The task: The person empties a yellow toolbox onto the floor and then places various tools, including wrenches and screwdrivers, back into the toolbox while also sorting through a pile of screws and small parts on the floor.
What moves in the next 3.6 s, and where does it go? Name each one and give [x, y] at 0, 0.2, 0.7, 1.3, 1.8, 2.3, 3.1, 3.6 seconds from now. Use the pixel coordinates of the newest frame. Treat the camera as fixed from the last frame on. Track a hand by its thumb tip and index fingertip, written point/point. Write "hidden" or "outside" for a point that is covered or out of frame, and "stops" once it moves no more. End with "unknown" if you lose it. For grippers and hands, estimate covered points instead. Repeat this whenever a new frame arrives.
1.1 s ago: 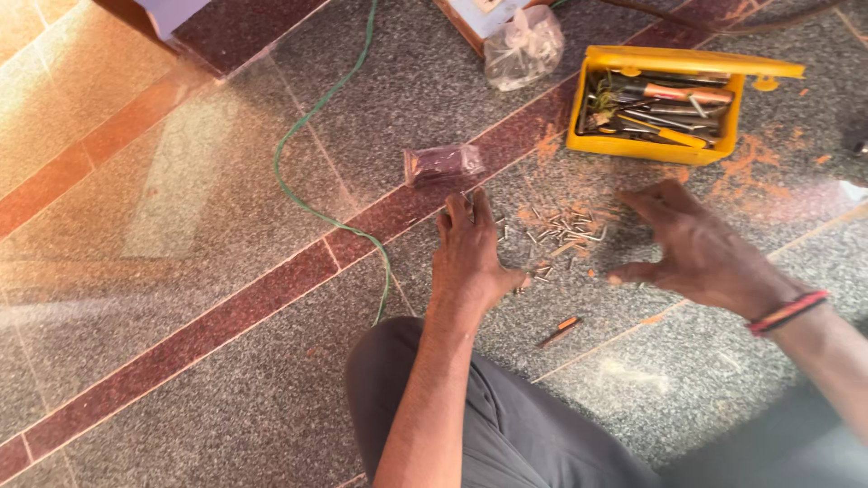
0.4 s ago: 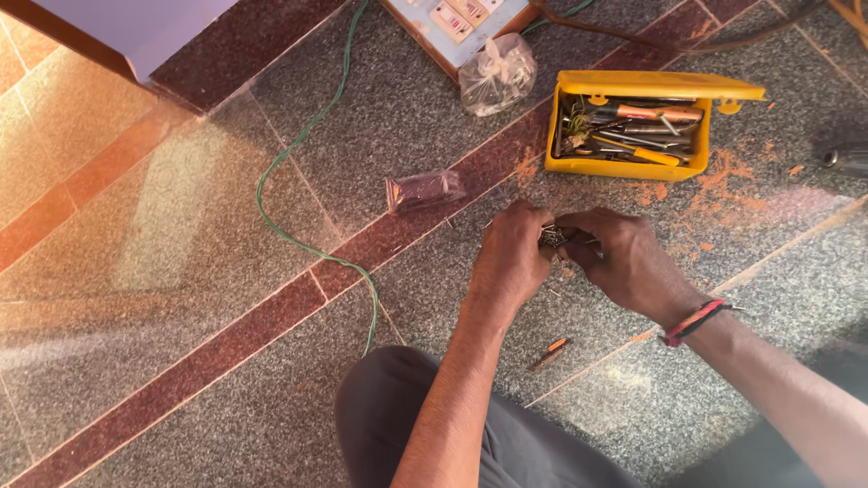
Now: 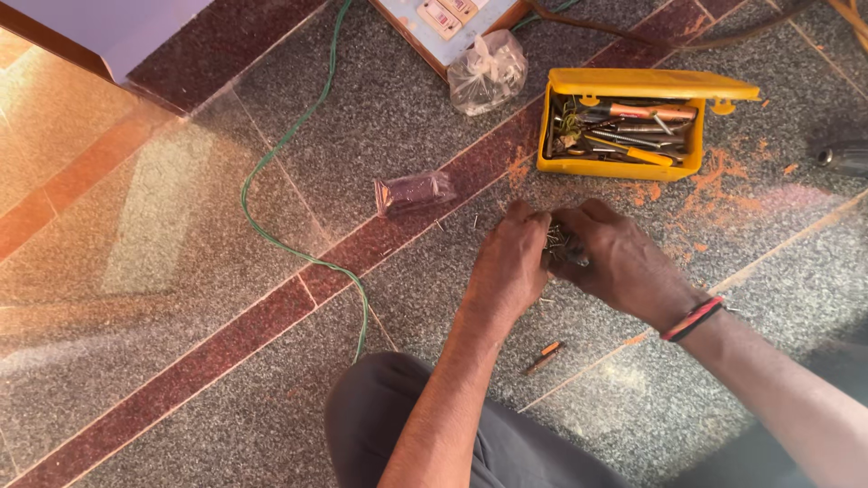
bunch of metal screws: [557, 241] [559, 235] [597, 130] [589, 134] stops
left hand: [533, 258]/[542, 223] [550, 238]/[552, 222] [592, 142]/[596, 116] [508, 256]/[517, 200] [531, 239]/[535, 239] [539, 239]/[544, 236] [544, 237]/[550, 232] [549, 197]/[554, 185]
right hand: [557, 266]/[555, 223] [564, 251]/[558, 227] [620, 143]/[617, 118] [547, 269]/[538, 228] [579, 234]/[566, 225] [582, 150]/[585, 132] [627, 131]/[630, 124] [585, 212]/[576, 193]

